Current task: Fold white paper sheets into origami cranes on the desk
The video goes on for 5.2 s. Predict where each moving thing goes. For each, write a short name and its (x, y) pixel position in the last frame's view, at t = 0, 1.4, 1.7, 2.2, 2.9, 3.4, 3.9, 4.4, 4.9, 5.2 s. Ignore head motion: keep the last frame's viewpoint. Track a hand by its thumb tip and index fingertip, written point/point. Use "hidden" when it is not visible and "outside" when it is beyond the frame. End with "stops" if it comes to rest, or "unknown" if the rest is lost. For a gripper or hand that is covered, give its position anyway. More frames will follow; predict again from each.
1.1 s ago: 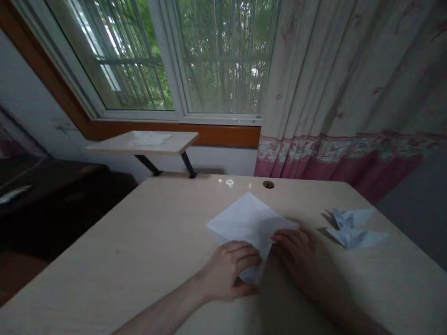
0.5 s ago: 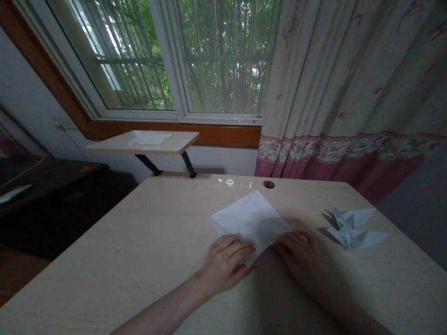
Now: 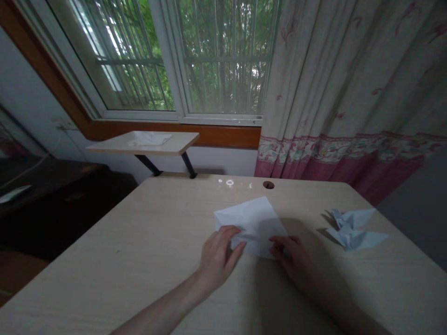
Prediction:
white folded paper sheet: (253, 225) (254, 226) (254, 226) (257, 229) (259, 231) (261, 231) (264, 233) stops
left hand: (241, 244)/(241, 233) (252, 262)/(258, 255) (251, 259)/(258, 253) (250, 253)/(254, 246) (243, 244)/(243, 243) (242, 243)/(243, 242) (242, 242)/(242, 240) (242, 244)/(241, 236) (245, 260)/(241, 222) (247, 269)/(241, 220)
right hand: (277, 248)/(270, 244) (277, 249)/(268, 246) (274, 248)/(272, 254) (272, 259)/(266, 264) (269, 265)/(259, 268) (268, 269)/(255, 256) (267, 263)/(256, 249) stops

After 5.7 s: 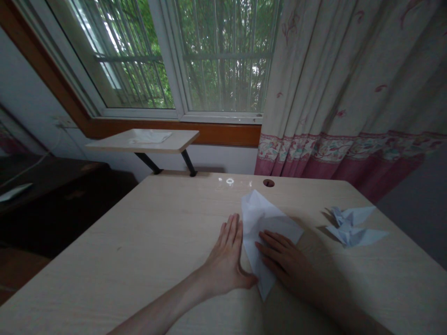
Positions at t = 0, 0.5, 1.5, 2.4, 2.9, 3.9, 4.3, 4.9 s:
white folded paper sheet: (265, 229) (265, 228) (264, 228) (259, 235) (258, 234) (259, 233) stops
left hand: (251, 282)/(245, 220) (256, 297)/(245, 226) (245, 248)/(238, 215) (250, 252)/(247, 253) (248, 254)/(254, 234) (241, 240)/(247, 235) (245, 245)/(249, 238) (253, 273)/(251, 244)
right hand: (266, 259)/(255, 246) (266, 259)/(255, 246) (270, 257)/(256, 246) (285, 238)/(275, 225) (289, 233)/(283, 218) (287, 227)/(286, 229) (289, 227)/(288, 228) (284, 244)/(271, 242)

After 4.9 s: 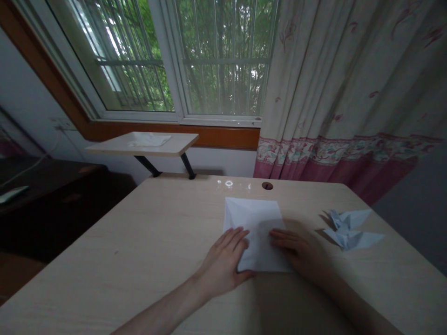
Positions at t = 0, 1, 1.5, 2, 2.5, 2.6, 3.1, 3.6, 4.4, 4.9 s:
white folded paper sheet: (257, 234) (257, 222) (254, 227) (251, 230) stops
left hand: (252, 277)/(250, 247) (242, 242)/(245, 241) (250, 263)/(254, 254) (252, 270)/(258, 259) (244, 263)/(258, 254) (242, 257)/(253, 242) (252, 262)/(255, 249) (252, 267)/(260, 259) (255, 273)/(266, 263) (254, 270)/(264, 257)
right hand: (282, 247)/(270, 245) (281, 239)/(277, 234) (284, 232)/(285, 221) (285, 240)/(281, 224) (271, 253)/(265, 232) (271, 253)/(263, 231) (272, 251)/(260, 234) (273, 250)/(260, 236) (276, 248)/(261, 234) (277, 244)/(271, 223)

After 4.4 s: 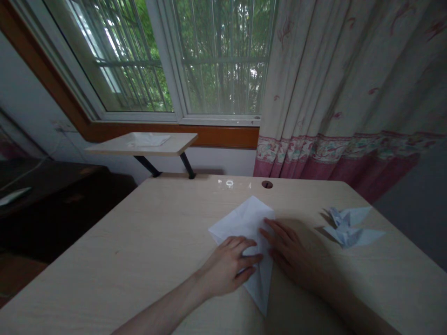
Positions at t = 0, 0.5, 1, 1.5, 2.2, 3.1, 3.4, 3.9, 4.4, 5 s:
left hand: (255, 271)/(266, 261) (254, 269)/(264, 255) (252, 263)/(260, 250) (251, 264)/(261, 250) (249, 261)/(261, 251) (249, 258)/(260, 249) (248, 257)/(260, 249) (248, 258)/(260, 250) (242, 258)/(259, 251) (242, 260)/(259, 256)
right hand: (276, 247)/(261, 233) (277, 242)/(270, 222) (279, 242)/(278, 246) (279, 243)/(276, 249) (275, 252)/(276, 260) (274, 281)/(278, 286) (277, 289)/(280, 292) (276, 298)/(278, 302) (267, 287)/(277, 287) (281, 253)/(265, 242)

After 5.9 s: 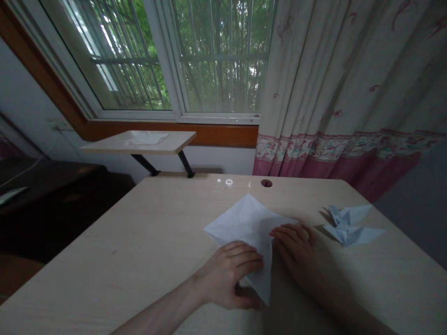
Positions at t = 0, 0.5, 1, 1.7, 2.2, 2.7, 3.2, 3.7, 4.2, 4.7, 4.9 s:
white folded paper sheet: (251, 230) (250, 228) (249, 224) (249, 223) (247, 223) (249, 222) (252, 223) (258, 226) (268, 235) stops
left hand: (263, 311)/(267, 269) (254, 277)/(258, 256) (242, 245)/(237, 221) (250, 262)/(253, 266) (254, 273)/(263, 268) (252, 265)/(263, 251) (249, 257)/(257, 248) (245, 256)/(255, 250) (244, 260)/(257, 256) (243, 261)/(258, 254) (243, 261)/(260, 253)
right hand: (282, 241)/(271, 237) (281, 241)/(272, 241) (279, 243)/(270, 243) (277, 244)/(267, 242) (277, 247)/(263, 236) (278, 251)/(263, 237) (274, 251)/(264, 241) (272, 257)/(262, 250) (274, 261)/(268, 264) (276, 254)/(265, 250) (276, 253)/(268, 254)

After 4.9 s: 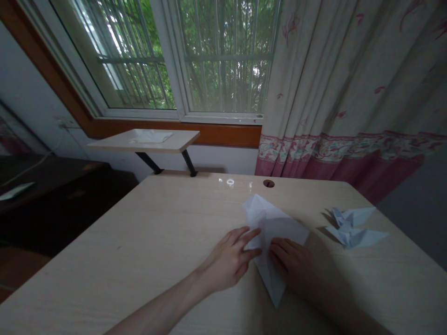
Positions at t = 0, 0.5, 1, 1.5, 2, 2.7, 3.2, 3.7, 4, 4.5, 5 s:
left hand: (244, 260)/(262, 252) (246, 262)/(263, 258) (249, 271)/(264, 267) (249, 272)/(263, 266) (249, 249)/(244, 250) (249, 249)/(243, 249) (251, 261)/(251, 235) (257, 286)/(253, 228) (257, 290)/(253, 227) (260, 302)/(252, 231) (264, 315)/(254, 232)
right hand: (278, 253)/(270, 254) (275, 248)/(275, 257) (275, 252)/(274, 262) (273, 249)/(274, 255) stops

